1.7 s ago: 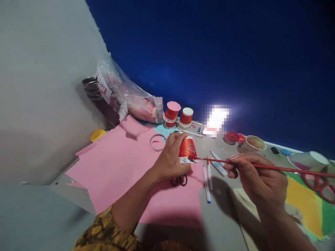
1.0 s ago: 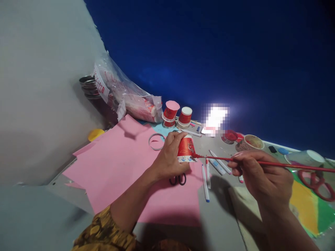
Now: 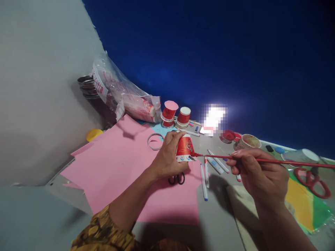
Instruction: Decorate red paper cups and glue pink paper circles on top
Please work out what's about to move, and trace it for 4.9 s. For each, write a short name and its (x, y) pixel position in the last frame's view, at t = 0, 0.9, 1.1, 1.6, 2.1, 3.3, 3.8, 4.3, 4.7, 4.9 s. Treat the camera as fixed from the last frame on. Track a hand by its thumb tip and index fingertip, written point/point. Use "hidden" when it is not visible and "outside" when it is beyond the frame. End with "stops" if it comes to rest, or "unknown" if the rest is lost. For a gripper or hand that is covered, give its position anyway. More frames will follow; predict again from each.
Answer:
long red paintbrush: (263, 160) (266, 161) (266, 162) (270, 160) (271, 160) (270, 161) (270, 160) (307, 154) (315, 152) (308, 152)
right hand: (242, 155)/(236, 158) (241, 154)/(235, 157) (237, 155)/(231, 159) (243, 154)/(237, 157) (243, 154)/(236, 157) (239, 154)/(232, 158) (240, 155)/(234, 158) (277, 142)/(266, 147) (279, 142)/(268, 147) (272, 144)/(261, 150)

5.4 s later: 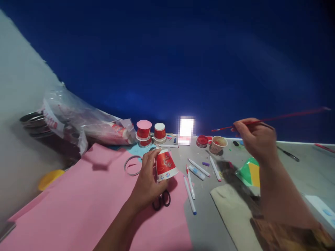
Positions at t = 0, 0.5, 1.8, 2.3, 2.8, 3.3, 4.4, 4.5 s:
long red paintbrush: (267, 120) (213, 120) (210, 120) stops
white marker with blue end: (189, 195) (189, 195) (189, 195) (184, 193) (185, 189) (184, 192) (181, 201) (181, 201)
white pen tool with red-stained tip: (191, 183) (191, 183) (191, 183) (191, 183) (191, 183) (191, 183) (194, 175) (201, 182)
left hand: (165, 178)/(162, 150) (165, 175)/(164, 151) (167, 173)/(161, 150) (167, 174)/(161, 150) (165, 175)/(161, 151) (168, 176)/(164, 152) (172, 177)/(166, 153) (174, 179)/(169, 155)
right hand: (234, 123)/(233, 129) (206, 125)/(207, 129) (195, 194)/(194, 194) (189, 205)/(193, 201) (192, 203)/(182, 198) (189, 196)/(183, 199) (194, 183)/(188, 179) (196, 184)/(191, 183)

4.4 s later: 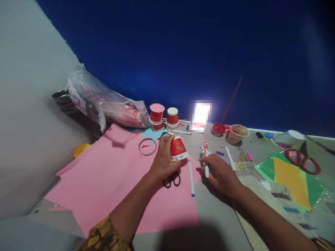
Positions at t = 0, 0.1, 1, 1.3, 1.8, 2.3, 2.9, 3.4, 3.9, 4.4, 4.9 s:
red paper cup with patterned white rim: (178, 149) (180, 150) (184, 154) stops
white pen tool with red-stained tip: (206, 160) (214, 167) (204, 178) (203, 177) (203, 177) (204, 177) (204, 176) (209, 175) (211, 176) (219, 173) (215, 175)
left hand: (182, 159)/(177, 136) (185, 162)/(180, 138) (186, 166)/(185, 142) (187, 166)/(185, 143) (186, 165)/(186, 143) (187, 166)/(186, 143) (188, 166)/(186, 143) (188, 166)/(186, 142) (188, 165)/(185, 140) (188, 164)/(183, 138) (189, 166)/(186, 140)
right hand: (205, 168)/(198, 164) (207, 169)/(202, 167) (199, 176)/(194, 173) (197, 178)/(193, 173) (198, 177)/(193, 172) (198, 176)/(194, 173) (199, 175)/(193, 170) (201, 174)/(197, 169) (202, 174)/(198, 170) (210, 170)/(207, 169) (205, 172)/(202, 172)

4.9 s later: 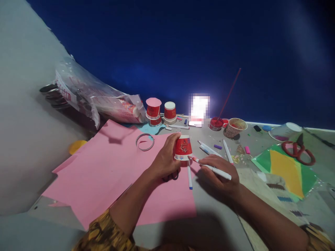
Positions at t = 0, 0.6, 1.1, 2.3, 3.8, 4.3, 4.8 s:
red paper cup with patterned white rim: (183, 148) (184, 148) (183, 148) (180, 144) (176, 142) (175, 144) (147, 129)
white pen tool with red-stained tip: (211, 168) (210, 170) (211, 169) (210, 155) (201, 164) (199, 167) (198, 164)
left hand: (187, 160)/(184, 134) (186, 161)/(182, 134) (187, 161)/(182, 134) (182, 157)/(178, 134) (178, 152)/(173, 131) (180, 154)/(170, 132) (158, 133)/(139, 122)
right hand: (202, 166)/(200, 165) (201, 168)/(197, 167) (203, 168)/(198, 166) (202, 159)/(200, 150) (201, 164)/(192, 160) (199, 168)/(190, 162) (204, 172)/(191, 165)

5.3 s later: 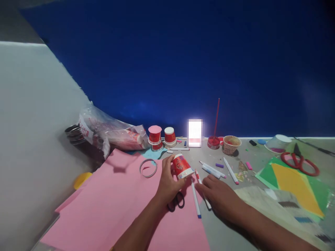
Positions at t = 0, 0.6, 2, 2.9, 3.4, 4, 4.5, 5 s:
red paper cup with patterned white rim: (182, 167) (178, 165) (179, 176) stops
stacked red cups with pink circle top: (155, 137) (155, 137) (155, 137) (157, 138) (158, 138) (143, 139) (151, 141) (156, 137)
left hand: (190, 175)/(178, 156) (185, 173)/(173, 155) (157, 150)/(146, 144) unknown
right hand: (206, 193)/(199, 193) (203, 193)/(199, 198) (202, 196)/(201, 204) (183, 133)/(181, 133) (194, 148)/(191, 151) (199, 162)/(197, 164) (199, 164)/(196, 169) (198, 166)/(195, 168)

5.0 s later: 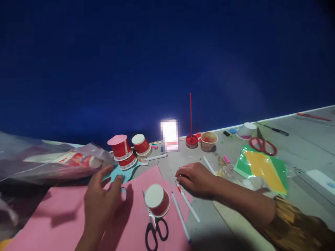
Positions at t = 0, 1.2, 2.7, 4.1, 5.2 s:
red paper cup with patterned white rim: (157, 200) hidden (151, 188) (151, 195) (157, 197)
white marker with blue end: (181, 218) (181, 218) (181, 218) (183, 217) (204, 225)
right hand: (178, 178)/(176, 180) (189, 194)/(190, 197) (192, 205)/(191, 207) (192, 224)/(186, 228) (189, 222)/(190, 224)

